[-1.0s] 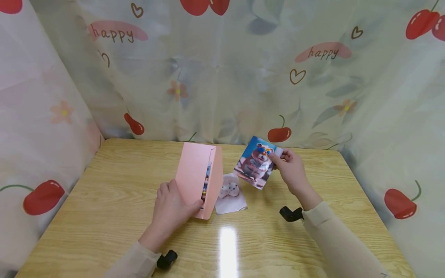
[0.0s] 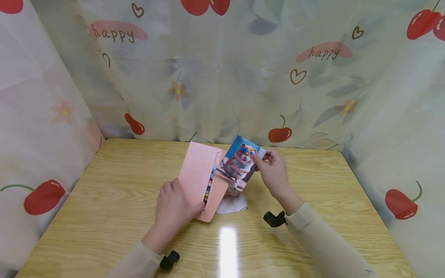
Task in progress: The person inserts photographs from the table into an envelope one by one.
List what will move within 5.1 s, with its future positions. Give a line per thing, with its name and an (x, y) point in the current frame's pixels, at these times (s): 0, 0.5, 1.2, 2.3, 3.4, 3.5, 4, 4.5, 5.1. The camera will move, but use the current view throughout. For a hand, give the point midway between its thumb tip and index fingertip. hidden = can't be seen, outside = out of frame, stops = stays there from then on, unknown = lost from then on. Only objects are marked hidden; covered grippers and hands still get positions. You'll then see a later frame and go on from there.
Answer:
photo of hamster in sunglasses: (240, 163) (234, 167) (227, 177) (221, 186) (215, 188) (214, 188) (212, 190) (210, 189) hidden
right hand: (255, 154) (248, 157) (239, 165) (233, 171) (223, 173) (222, 173) (217, 174) (216, 173) (232, 164)

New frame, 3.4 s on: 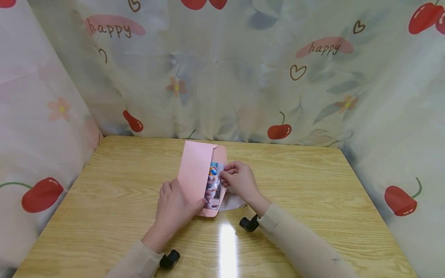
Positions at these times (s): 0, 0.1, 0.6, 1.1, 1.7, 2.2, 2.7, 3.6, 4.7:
pink envelope: (201, 178) (202, 178) (204, 179) (201, 178) (194, 178) stops
pale photo of white plush animals: (232, 202) (232, 202) (232, 202) (232, 202) (232, 202) (232, 202) (219, 191) (221, 191) (223, 180)
left hand: (192, 190) (193, 190) (194, 191) (192, 191) (185, 190) stops
right hand: (223, 170) (221, 170) (216, 171) (215, 170) (231, 161) (233, 167) (232, 168) (232, 171) (242, 166)

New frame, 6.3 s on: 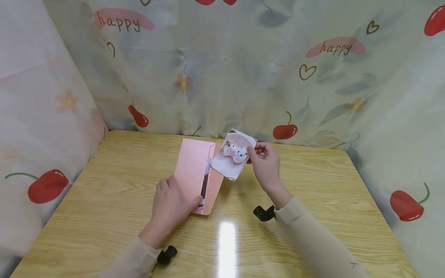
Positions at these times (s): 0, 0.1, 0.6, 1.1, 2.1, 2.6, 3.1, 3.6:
pink envelope: (197, 175) (197, 175) (198, 175) (197, 175) (201, 175) (201, 176) (194, 177) (186, 184)
pale photo of white plush animals: (234, 154) (233, 154) (227, 159) (216, 176) (211, 183) (209, 186) hidden hidden
left hand: (189, 187) (189, 187) (189, 187) (190, 187) (192, 187) (193, 189) (183, 185) (177, 192)
right hand: (250, 147) (249, 147) (244, 151) (227, 163) (218, 170) (212, 172) (219, 169) (246, 169)

